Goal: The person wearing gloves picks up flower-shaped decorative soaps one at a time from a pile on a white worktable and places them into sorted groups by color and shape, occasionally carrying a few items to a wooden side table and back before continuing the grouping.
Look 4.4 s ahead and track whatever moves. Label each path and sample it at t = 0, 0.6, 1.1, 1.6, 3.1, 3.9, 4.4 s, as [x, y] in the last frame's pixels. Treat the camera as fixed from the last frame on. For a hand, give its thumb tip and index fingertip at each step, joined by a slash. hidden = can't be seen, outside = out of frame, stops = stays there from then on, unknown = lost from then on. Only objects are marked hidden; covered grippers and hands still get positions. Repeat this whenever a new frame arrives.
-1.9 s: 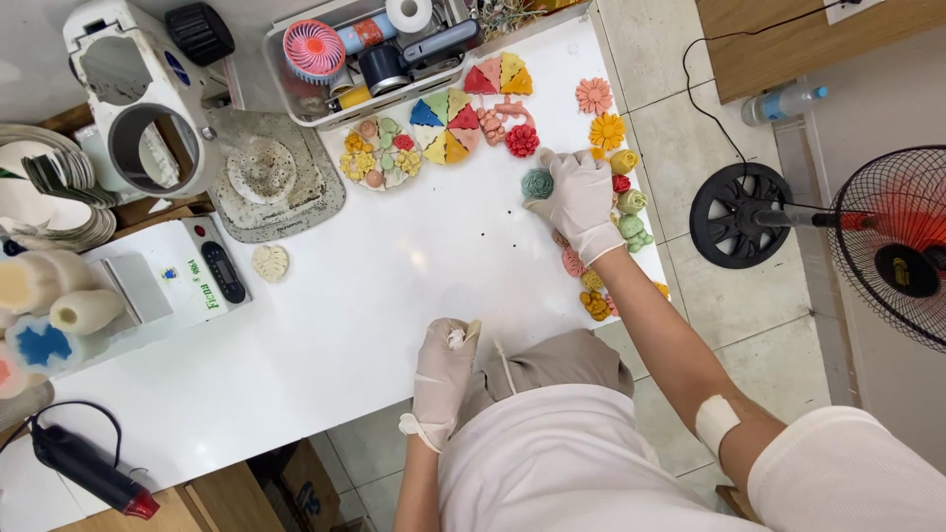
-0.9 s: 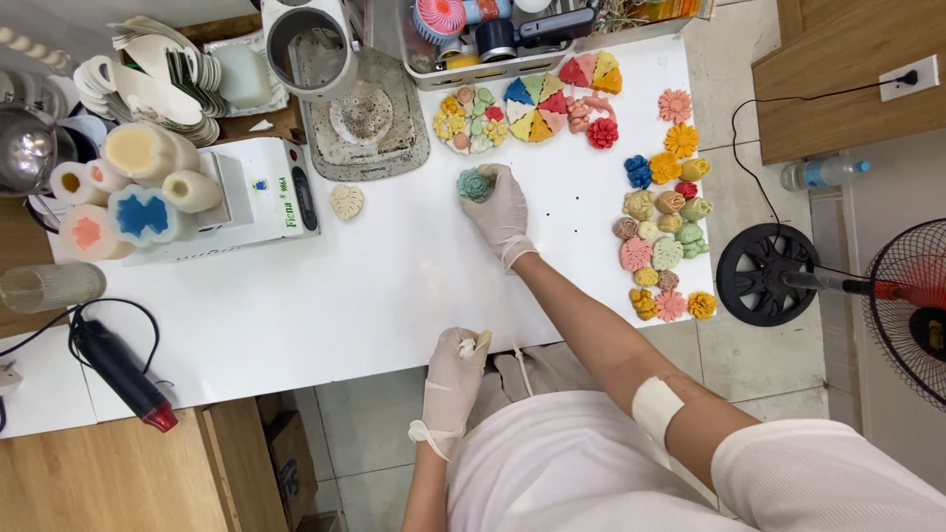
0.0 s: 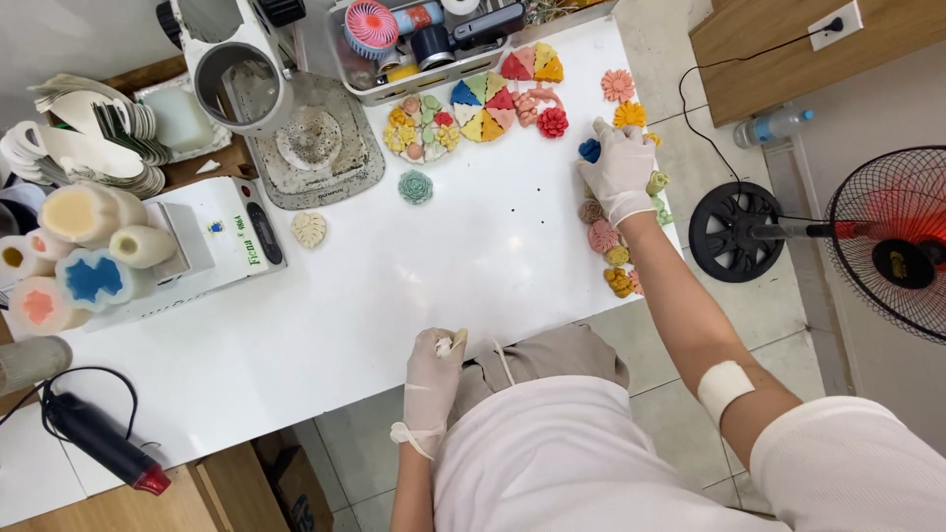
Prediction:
blue bear soap: [590, 149] [519, 168] [461, 184] [451, 172] stops
orange daisy soap: [630, 115] [630, 115] [630, 115] [630, 115] [475, 163] stops
left hand: [461, 335]/[450, 343] [473, 329]/[461, 335] [462, 334]/[452, 340] [469, 332]/[460, 343] [483, 311]/[473, 321] [485, 305]/[474, 319] [496, 299]/[485, 307]
right hand: [581, 165]/[596, 124] [487, 196]/[464, 186] [455, 206]/[464, 155] [470, 189]/[478, 143] [483, 161]/[489, 156] [498, 158]/[503, 148] [654, 132]/[672, 108]

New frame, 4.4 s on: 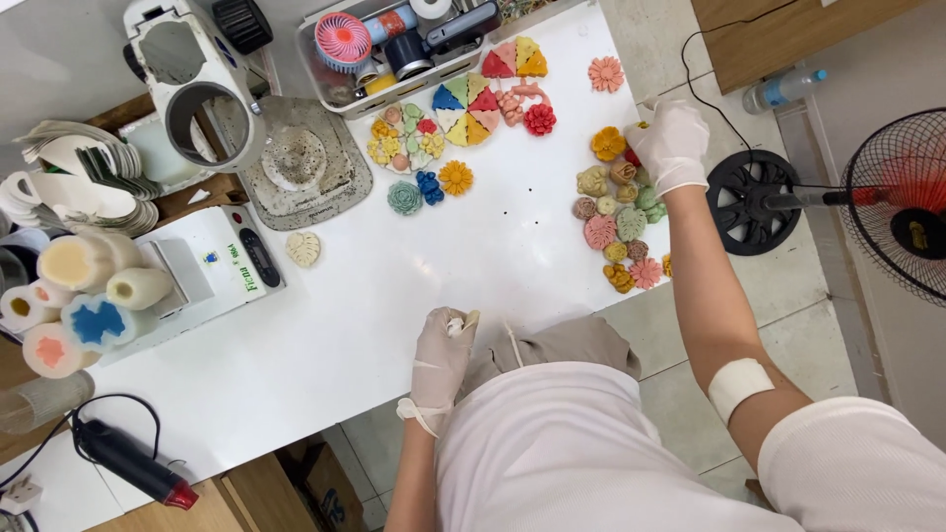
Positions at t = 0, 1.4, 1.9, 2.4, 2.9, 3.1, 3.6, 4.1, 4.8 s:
yellow rosebud soap: [639, 130] [453, 152] stops
orange blossom soap: [608, 143] [608, 143] [608, 143] [608, 143] [558, 147] [493, 154] [477, 156] [485, 151] [485, 151]
left hand: [473, 316]/[464, 324] [472, 219]/[469, 203] [473, 220]/[468, 193] [481, 249]/[477, 238] [456, 294]/[445, 302] [452, 306]/[441, 312] [450, 310]/[441, 323] [457, 297]/[448, 314] [484, 296]/[472, 316]
right hand: [631, 129]/[650, 102] [457, 166]/[447, 136] [467, 165]/[472, 126] [597, 161]/[631, 112] [555, 161]/[561, 123] [486, 173]/[497, 132] [469, 173]/[488, 131] [647, 173]/[638, 143] [671, 150]/[655, 124]

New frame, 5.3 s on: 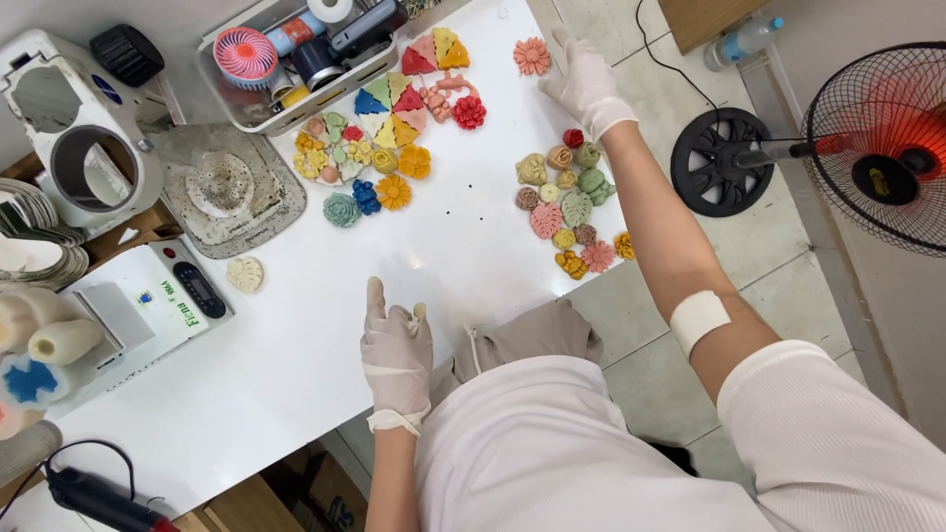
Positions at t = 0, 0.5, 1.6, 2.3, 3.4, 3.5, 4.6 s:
pink daisy soap: [532, 56] [538, 49] [538, 50] [529, 78] [449, 145] stops
left hand: [421, 309]/[411, 329] [420, 316]/[409, 334] [422, 318]/[413, 336] [428, 316]/[419, 335] [418, 330]/[407, 344] stops
right hand: [546, 84]/[559, 31] [529, 68]/[535, 34] [525, 44]/[541, 34] [510, 97]/[528, 59] [455, 163]/[470, 130] [453, 161]/[469, 137] [584, 141]/[586, 109]

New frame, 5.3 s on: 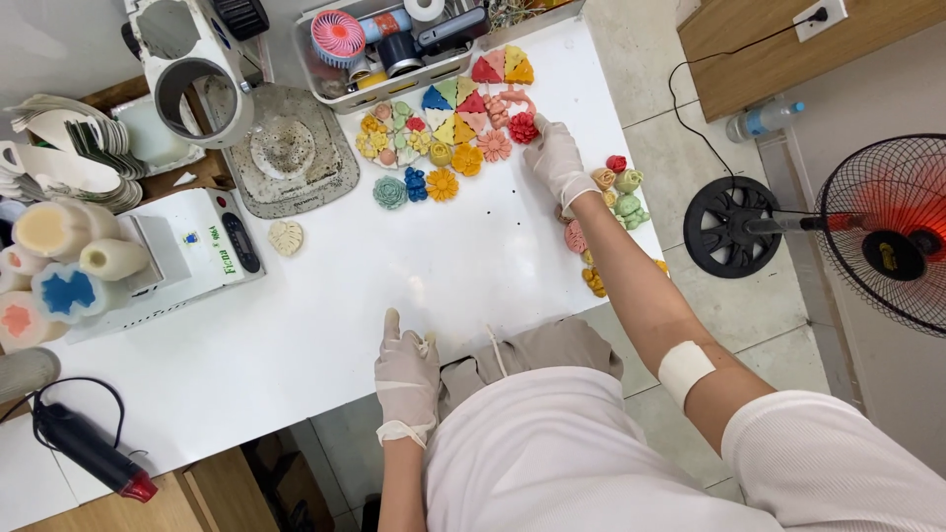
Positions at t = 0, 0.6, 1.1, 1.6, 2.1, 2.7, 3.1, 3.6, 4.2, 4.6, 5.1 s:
small red rose soap: [616, 164] [616, 164] [616, 164] [616, 164] [616, 164] [593, 116] [520, 91] stops
left hand: [430, 341]/[418, 357] [431, 347]/[417, 356] [436, 351]/[420, 353] [439, 342]/[426, 346] [437, 335]/[426, 347] [439, 334]/[426, 340] [432, 336]/[420, 345] [433, 337]/[421, 342] [433, 329]/[422, 339] stops
right hand: [534, 147]/[537, 115] [535, 108]/[527, 91] [526, 110]/[521, 97] [536, 114]/[531, 99] [614, 120]/[614, 106] [587, 127]/[593, 105] [520, 103]/[517, 80] [512, 102]/[512, 82] [546, 119]/[531, 104] [534, 109]/[525, 96] [525, 113]/[525, 103]

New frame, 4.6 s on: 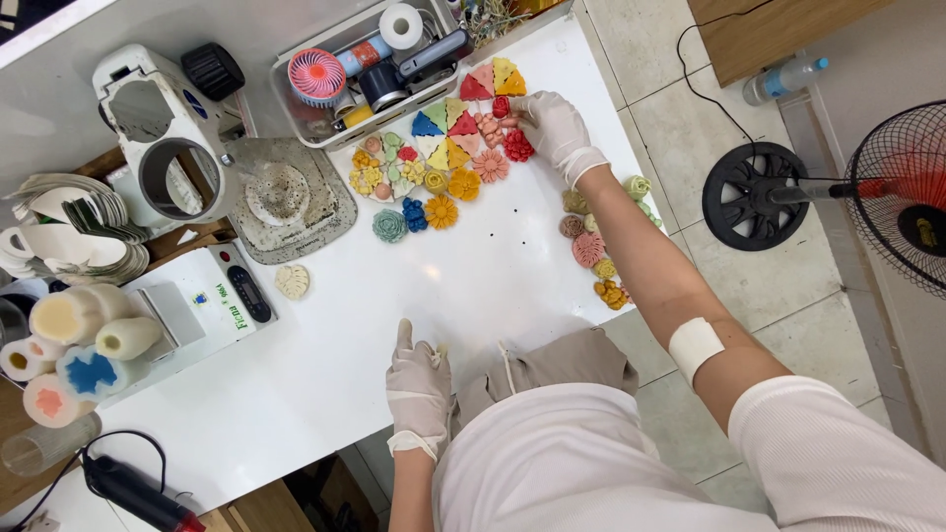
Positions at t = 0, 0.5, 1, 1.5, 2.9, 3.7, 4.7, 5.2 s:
left hand: [439, 355]/[431, 364] [437, 352]/[431, 362] [445, 352]/[432, 359] [438, 355]/[427, 367] [438, 356]/[426, 359] [441, 357]/[429, 358] [446, 391]/[432, 392] unknown
right hand: [523, 118]/[512, 105] [514, 123]/[513, 113] [535, 122]/[528, 103] [522, 107]/[518, 61] [526, 90]/[512, 43] [518, 95]/[514, 54] [539, 102]/[540, 95] [554, 161]/[558, 156]

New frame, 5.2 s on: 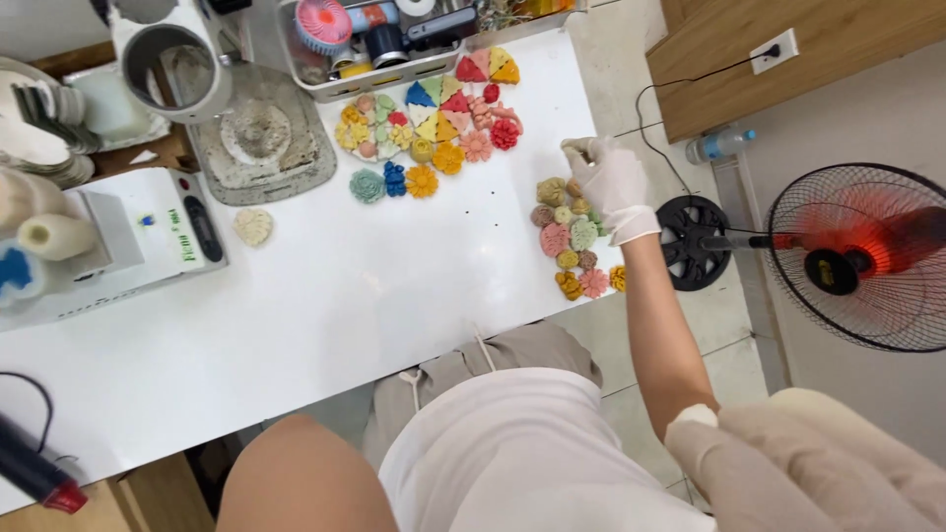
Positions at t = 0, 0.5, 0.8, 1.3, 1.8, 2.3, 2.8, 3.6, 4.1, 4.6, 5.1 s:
pale green rosebud soap: [623, 188] [623, 188] [623, 188] [623, 188] [614, 146] [520, 104] stops
tan rosebud soap: [590, 193] [590, 193] [590, 193] [590, 193] [590, 193] [590, 193] [590, 193] [595, 194] [476, 211] [459, 207] [453, 210]
right hand: [563, 146]/[565, 145] [502, 98]/[511, 102] [516, 98]/[517, 91] [622, 201]/[618, 174] [597, 153]/[605, 135] [509, 107]/[514, 92] [558, 119]/[570, 101] [584, 200]/[592, 184] [470, 213]/[478, 195] [455, 221]/[471, 191] [591, 240]/[589, 210]

